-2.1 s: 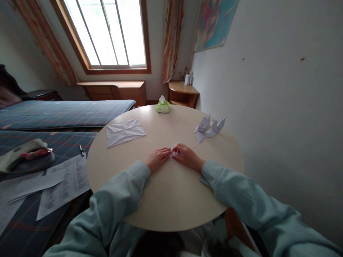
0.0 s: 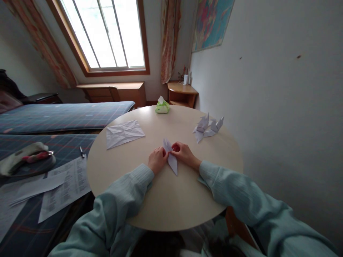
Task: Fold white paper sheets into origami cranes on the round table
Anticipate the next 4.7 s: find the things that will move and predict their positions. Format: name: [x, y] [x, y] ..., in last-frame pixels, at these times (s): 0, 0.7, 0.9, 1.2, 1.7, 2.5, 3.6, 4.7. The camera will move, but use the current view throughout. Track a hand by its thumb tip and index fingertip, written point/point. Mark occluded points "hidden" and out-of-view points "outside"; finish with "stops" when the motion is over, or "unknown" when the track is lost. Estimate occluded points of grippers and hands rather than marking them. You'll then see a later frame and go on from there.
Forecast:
partly folded white paper crane: [170, 156] [169, 153] [168, 150] [169, 147] [169, 146] [170, 149] [172, 145] [174, 157]
left hand: [168, 153]/[165, 156] [166, 152]/[168, 149] [167, 147]/[164, 146] [168, 145]/[167, 147] [168, 144]/[166, 143] [168, 145]/[163, 145] [172, 146]/[169, 152] [160, 140]/[160, 139]
right hand: [171, 152]/[172, 149] [168, 149]/[172, 146] [170, 146]/[172, 141] [171, 145]/[173, 145] [171, 145]/[174, 146] [173, 147]/[176, 145] [172, 144]/[173, 146] [170, 158]/[168, 159]

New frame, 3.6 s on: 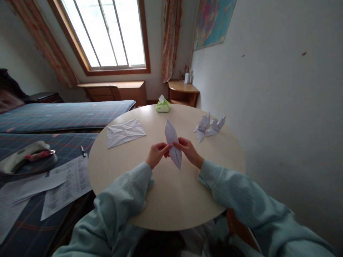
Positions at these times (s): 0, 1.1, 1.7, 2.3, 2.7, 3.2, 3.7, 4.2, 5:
partly folded white paper crane: [173, 144] [175, 157] [175, 161] [173, 149] [173, 148] [173, 148] [172, 145] stops
left hand: [173, 145]/[170, 151] [161, 140]/[161, 138] [162, 138]/[164, 141] [170, 146]/[167, 149] [170, 146]/[170, 141] [170, 146]/[169, 147] [168, 143]/[167, 146] [168, 143]/[168, 140] [168, 145]/[167, 143]
right hand: [173, 144]/[174, 146] [171, 157]/[169, 158] [169, 160]/[168, 161] [172, 146]/[170, 149] [174, 145]/[173, 140] [173, 145]/[171, 144] [175, 143]/[170, 144] [174, 146]/[172, 137] [173, 145]/[172, 143]

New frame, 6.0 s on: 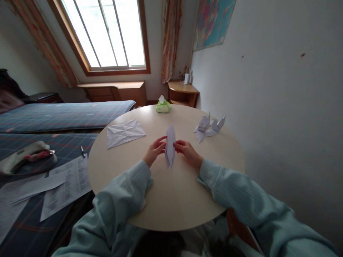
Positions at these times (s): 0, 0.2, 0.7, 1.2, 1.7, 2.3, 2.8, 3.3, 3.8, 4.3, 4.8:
left hand: [167, 143]/[168, 137] [168, 145]/[167, 142] [171, 148]/[168, 146] [173, 149]/[169, 148] [172, 147]/[170, 148] [173, 149]/[169, 147] [171, 146]/[170, 147] [169, 144]/[168, 143] [169, 144]/[166, 142] [167, 144]/[165, 141] [170, 144]/[167, 146]

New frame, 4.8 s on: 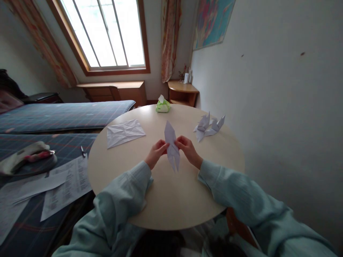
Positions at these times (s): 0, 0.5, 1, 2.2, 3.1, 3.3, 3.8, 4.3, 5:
partly folded white paper crane: [172, 146] [171, 146] [170, 146] [170, 143] [168, 146] [170, 145] [172, 148] [171, 150] [170, 162]
left hand: [170, 144]/[167, 146] [170, 145]/[167, 144] [168, 144]/[160, 144] [165, 143]/[159, 142] [171, 146]/[164, 138] [168, 142]/[168, 143] [170, 146]/[166, 141] [172, 147]/[169, 146] [173, 160]/[171, 159]
right hand: [174, 142]/[177, 144] [172, 145]/[174, 143] [172, 144]/[176, 144] [175, 140]/[178, 140] [173, 143]/[171, 147] [172, 146]/[169, 145] [172, 144]/[170, 147] [172, 144]/[173, 149] [178, 145]/[176, 144]

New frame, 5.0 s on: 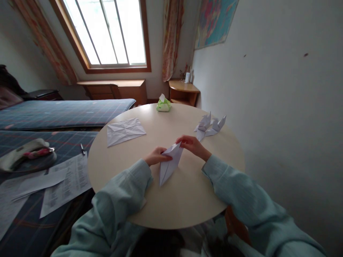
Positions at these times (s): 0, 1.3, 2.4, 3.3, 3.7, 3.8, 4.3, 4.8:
partly folded white paper crane: [170, 161] [171, 152] [170, 148] stops
left hand: [173, 160]/[171, 158] [169, 155]/[166, 152] [166, 149]/[164, 148] [166, 149]/[162, 147] [168, 152]/[164, 148] stops
right hand: [179, 144]/[177, 144] [182, 145]/[183, 145] [180, 148]/[180, 140] [182, 141]/[184, 141] [183, 143]/[183, 140] [184, 142]/[184, 140] [186, 139]/[186, 137] [185, 140]/[185, 137]

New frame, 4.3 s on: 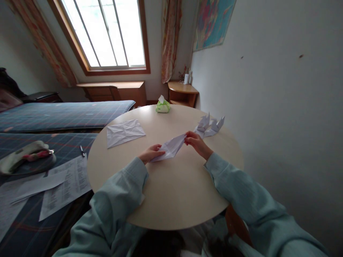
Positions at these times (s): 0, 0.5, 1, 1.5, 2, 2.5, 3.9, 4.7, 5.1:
left hand: [168, 153]/[165, 150] [168, 154]/[165, 150] [168, 154]/[165, 150] [168, 154]/[165, 150] [168, 155]/[165, 151] [168, 153]/[164, 150] [169, 147]/[167, 148] [170, 151]/[168, 150] [167, 154]/[168, 142]
right hand: [185, 140]/[185, 138] [184, 140]/[184, 138] [185, 139]/[185, 137] [186, 138]/[185, 138] [185, 139]/[186, 138] [183, 138]/[184, 136] [172, 146]/[176, 145] [174, 145]/[178, 143] [180, 146]/[180, 140]

